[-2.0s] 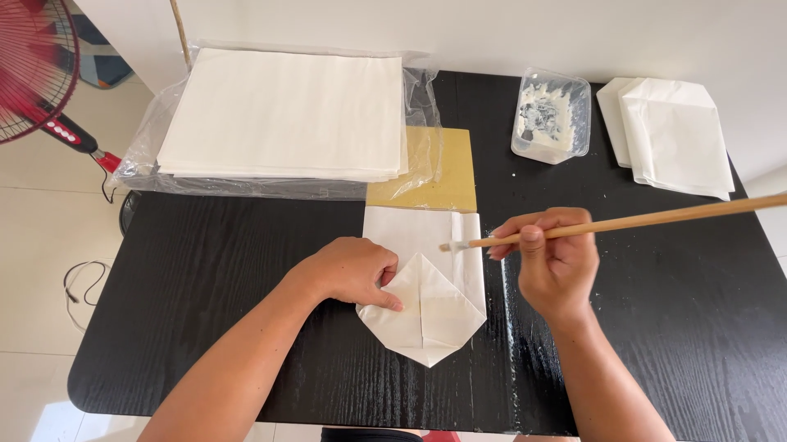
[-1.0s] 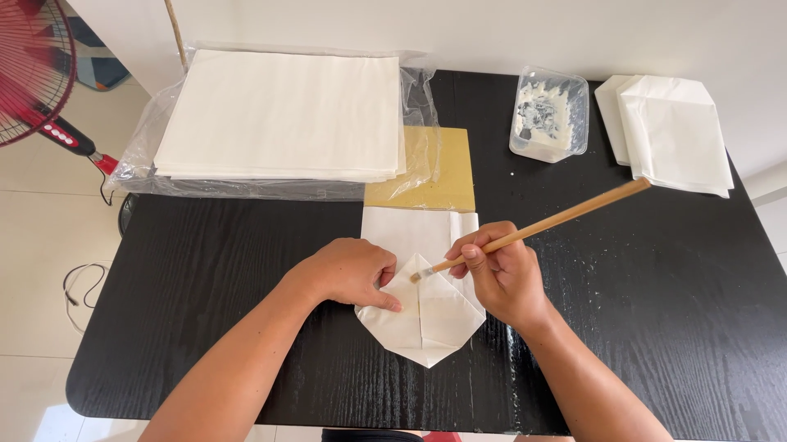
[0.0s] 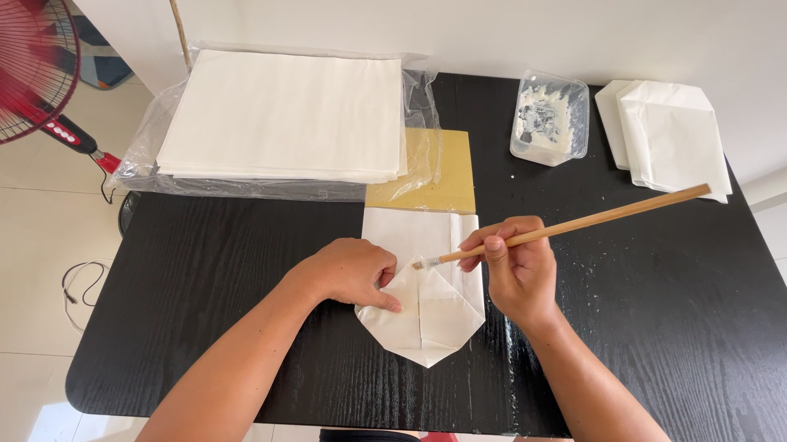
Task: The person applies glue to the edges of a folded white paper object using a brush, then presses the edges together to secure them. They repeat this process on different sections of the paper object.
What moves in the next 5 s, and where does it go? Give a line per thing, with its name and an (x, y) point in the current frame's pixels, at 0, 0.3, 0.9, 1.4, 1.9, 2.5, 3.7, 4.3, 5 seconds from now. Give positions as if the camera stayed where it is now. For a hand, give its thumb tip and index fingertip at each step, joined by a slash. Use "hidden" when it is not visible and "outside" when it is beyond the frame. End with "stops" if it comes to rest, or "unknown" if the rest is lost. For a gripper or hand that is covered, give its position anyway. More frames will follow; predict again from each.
wooden glue brush: (562, 227) (516, 238) (538, 234) (528, 234) (530, 226) (536, 226) (557, 245) (571, 247) (617, 198)
right hand: (494, 236)/(496, 238) (457, 251)/(463, 253) (474, 237)/(479, 243) (465, 243)/(472, 247) (472, 240)/(479, 243) (473, 238)/(478, 239) (479, 239)/(482, 241) (551, 210)/(531, 209) (626, 180)/(603, 174)

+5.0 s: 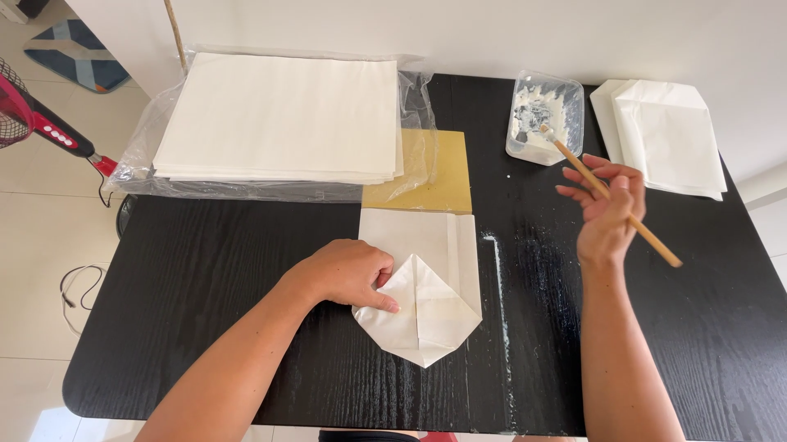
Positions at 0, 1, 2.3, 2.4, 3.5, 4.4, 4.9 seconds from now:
wooden glue brush: (611, 196) (568, 166) stops
left hand: (394, 313)/(372, 290) (391, 312)/(377, 290) (405, 318)/(378, 304) (407, 320)/(378, 305) (404, 318)/(381, 304) (411, 352)/(376, 307) (415, 366)/(389, 302)
right hand: (620, 178)/(598, 173) (507, 267)/(525, 269) (429, 314)/(434, 298) (428, 337)/(433, 305) (424, 318)/(431, 290) (426, 343)/(427, 290) (412, 325)/(423, 283)

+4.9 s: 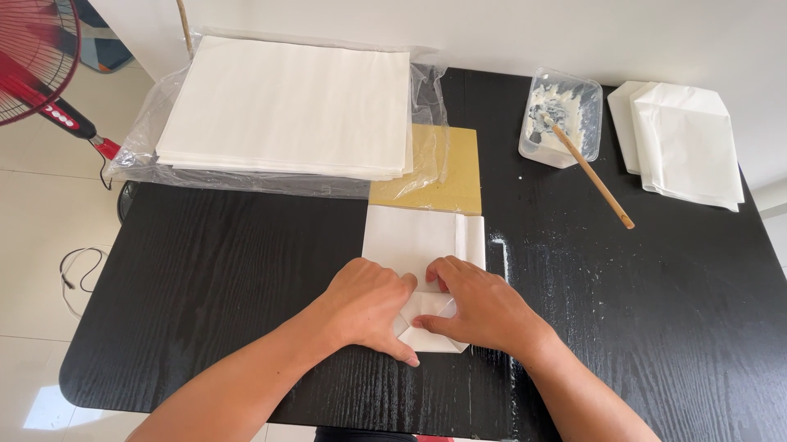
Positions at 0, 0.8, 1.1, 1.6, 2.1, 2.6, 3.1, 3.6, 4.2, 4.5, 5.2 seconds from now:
wooden glue brush: (587, 169) (587, 169) (605, 162) (617, 128) (654, 142) (702, 257) (664, 402) (591, 412) (567, 417) outside outside
folded white paper bag: (423, 280) (426, 279) (427, 280) (426, 282) (425, 291) (425, 296) (422, 301) (421, 302) (419, 306) (420, 305) (417, 334)
left hand: (420, 368)/(395, 301) (427, 313)/(394, 300) (428, 313)/(395, 301) (427, 317)/(392, 301) (417, 381)/(394, 306) (413, 395)/(399, 301) (400, 380)/(397, 375) (406, 376)/(406, 377) (429, 412)/(408, 325) (437, 431)/(409, 320) outside/(403, 355)
right hand: (419, 326)/(431, 283) (587, 203)/(619, 175) (610, 177)/(608, 165) (620, 130)/(618, 129) (663, 134)/(642, 137) (762, 240)/(714, 252) (608, 379)/(616, 357) (527, 398)/(516, 391) (497, 409)/(466, 402) (516, 435)/(491, 412) outside

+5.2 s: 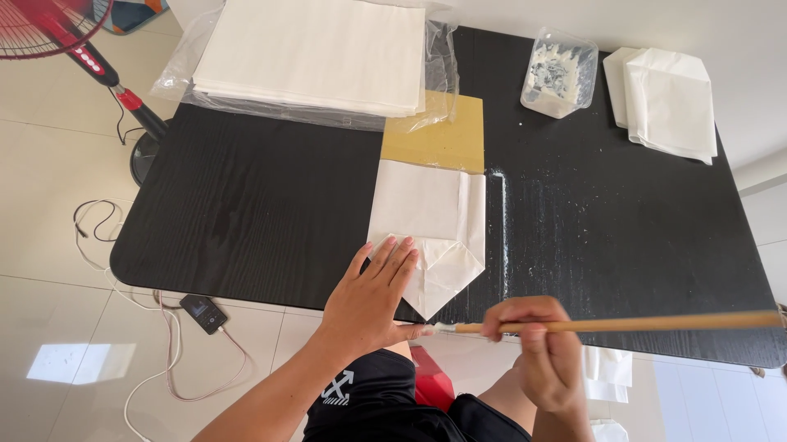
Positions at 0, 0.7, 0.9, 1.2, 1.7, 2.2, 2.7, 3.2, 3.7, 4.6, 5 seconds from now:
wooden glue brush: (610, 324) (598, 314) (585, 318) (572, 302) (557, 292) (555, 287) (550, 280) (549, 282) (546, 280) (550, 270) (551, 276)
right hand: (530, 324)/(504, 319) (521, 317)/(502, 316) (508, 308)/(488, 303) (508, 310)/(490, 314) (499, 305)/(484, 313) (496, 298)/(480, 303) (491, 285)/(475, 290) (489, 286)/(472, 288) (487, 284)/(472, 290) (499, 284)/(484, 294) (497, 288)/(482, 296)

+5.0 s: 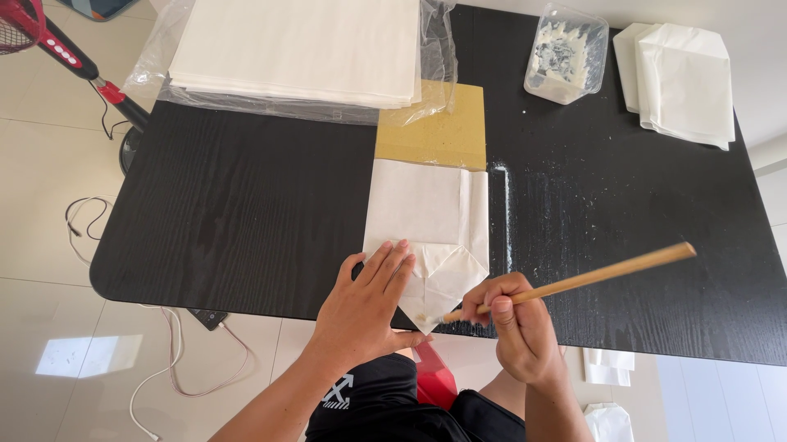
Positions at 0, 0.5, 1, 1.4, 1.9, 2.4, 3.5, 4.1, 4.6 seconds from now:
wooden glue brush: (558, 286) (611, 305) (565, 276) (566, 278) (571, 275) (615, 301) (606, 292) (599, 287) (621, 294)
right hand: (500, 300)/(484, 306) (560, 310)/(536, 316) (510, 293)/(492, 299) (506, 287)/(489, 290) (516, 287)/(496, 292) (563, 302)/(536, 308) (517, 296)/(512, 295) (519, 298)/(511, 298) (532, 300)/(526, 301)

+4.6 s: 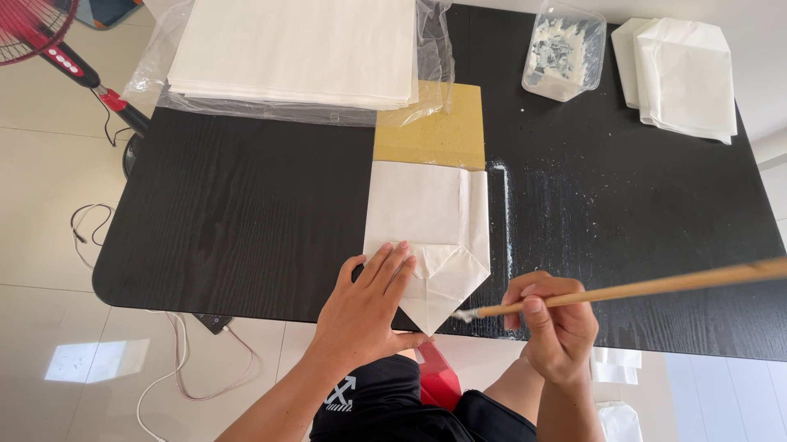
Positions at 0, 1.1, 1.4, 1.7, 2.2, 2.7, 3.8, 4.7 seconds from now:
wooden glue brush: (622, 291) (605, 279) (582, 277) (596, 278) (600, 284) (556, 271) (556, 269) (559, 277)
right hand: (533, 299)/(527, 300) (525, 295)/(513, 286) (506, 297)/(495, 294) (510, 293)/(502, 291) (509, 295)/(502, 290) (489, 298)/(482, 301) (488, 290)/(480, 291) (486, 294)/(478, 299)

